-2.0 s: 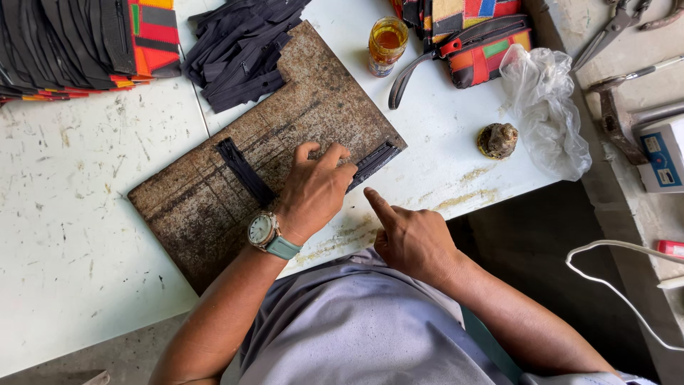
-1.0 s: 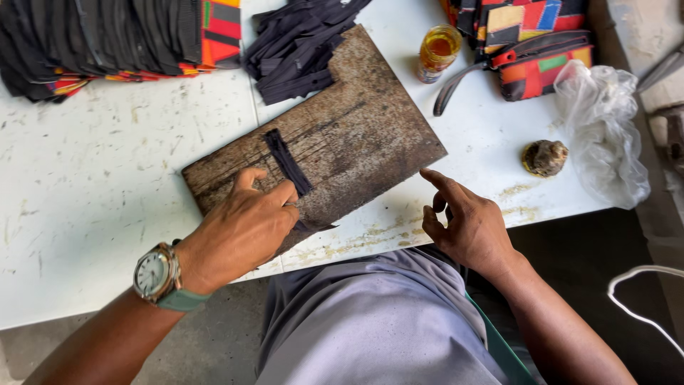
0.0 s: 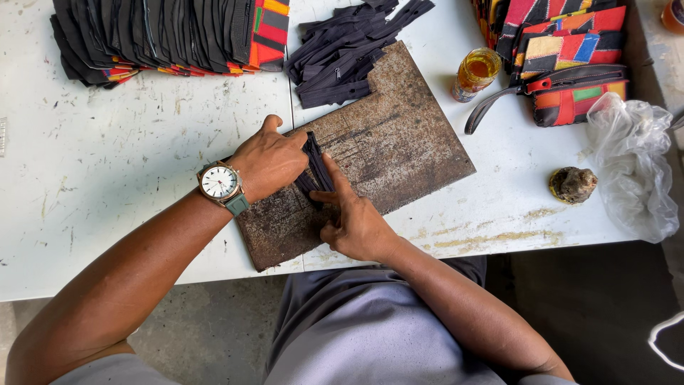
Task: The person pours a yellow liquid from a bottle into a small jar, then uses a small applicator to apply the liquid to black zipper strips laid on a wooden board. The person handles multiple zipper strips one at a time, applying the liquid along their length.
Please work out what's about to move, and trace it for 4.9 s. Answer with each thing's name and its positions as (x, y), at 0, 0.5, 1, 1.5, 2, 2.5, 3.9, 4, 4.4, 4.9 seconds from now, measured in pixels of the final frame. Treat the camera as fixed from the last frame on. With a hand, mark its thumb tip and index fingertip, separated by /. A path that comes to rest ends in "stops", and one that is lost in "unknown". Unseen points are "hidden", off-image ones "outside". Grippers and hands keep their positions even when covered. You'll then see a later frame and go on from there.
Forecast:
left hand: (290, 165)/(280, 176) (292, 154)/(287, 164) (272, 150)/(283, 152) (286, 179)/(298, 179) (338, 107)/(336, 103) (341, 87)/(336, 90) (451, 175)/(447, 172) stops
right hand: (334, 229)/(331, 149) (331, 232)/(332, 153) (331, 231)/(334, 152) (340, 230)/(338, 164) (455, 148)/(456, 124) (515, 74)/(486, 68) (536, 188)/(517, 158) (531, 189)/(512, 159) (521, 189)/(499, 159) (520, 194)/(494, 165)

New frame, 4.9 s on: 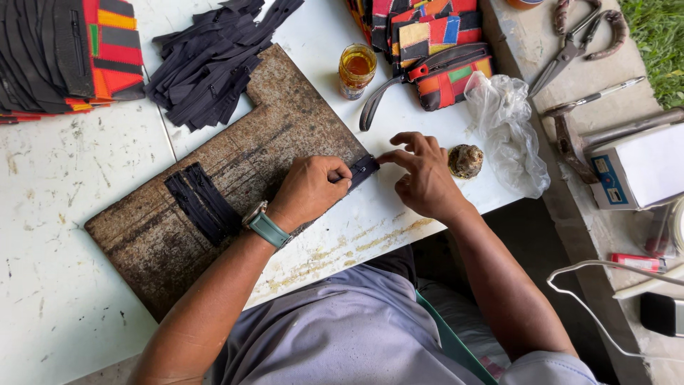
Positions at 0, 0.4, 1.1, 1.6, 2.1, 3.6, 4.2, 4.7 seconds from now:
left hand: (350, 182)/(347, 176) (349, 181)/(345, 174) (340, 188)/(351, 177) (334, 195)/(352, 181) (333, 194)/(352, 178) stops
right hand: (412, 183)/(385, 160) (426, 169)/(403, 149) (391, 72)/(359, 66) (419, 168)/(403, 105) (393, 235)/(376, 164) (393, 178)/(384, 113) (366, 258)/(350, 187) (359, 252)/(336, 202)

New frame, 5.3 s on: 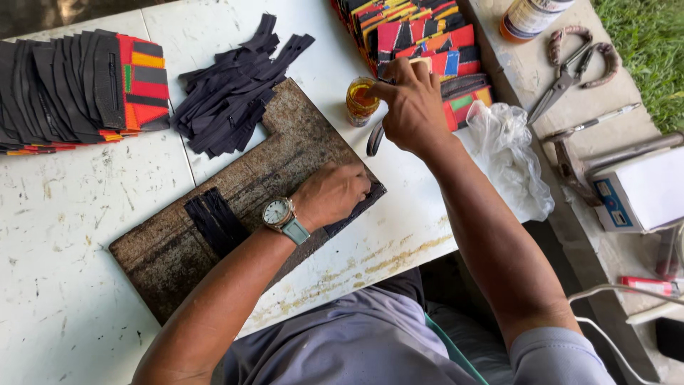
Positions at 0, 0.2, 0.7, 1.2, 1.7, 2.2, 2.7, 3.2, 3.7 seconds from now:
black zipper strip: (356, 211) (357, 210) (360, 209) (358, 211) (368, 191) (362, 203) (358, 206) stops
left hand: (362, 196)/(361, 193) (357, 189)/(358, 192) (360, 191)/(354, 192) (363, 193)/(362, 189) (348, 181)/(341, 174) (335, 220)/(322, 204) stops
right hand: (398, 108)/(368, 95) (394, 102)/(366, 95) (408, 106)/(372, 90) (410, 141)/(409, 94) (386, 225)/(392, 152) (392, 184)/(406, 138) (386, 190)/(399, 142) (407, 212)/(387, 184) (415, 212)/(394, 183)

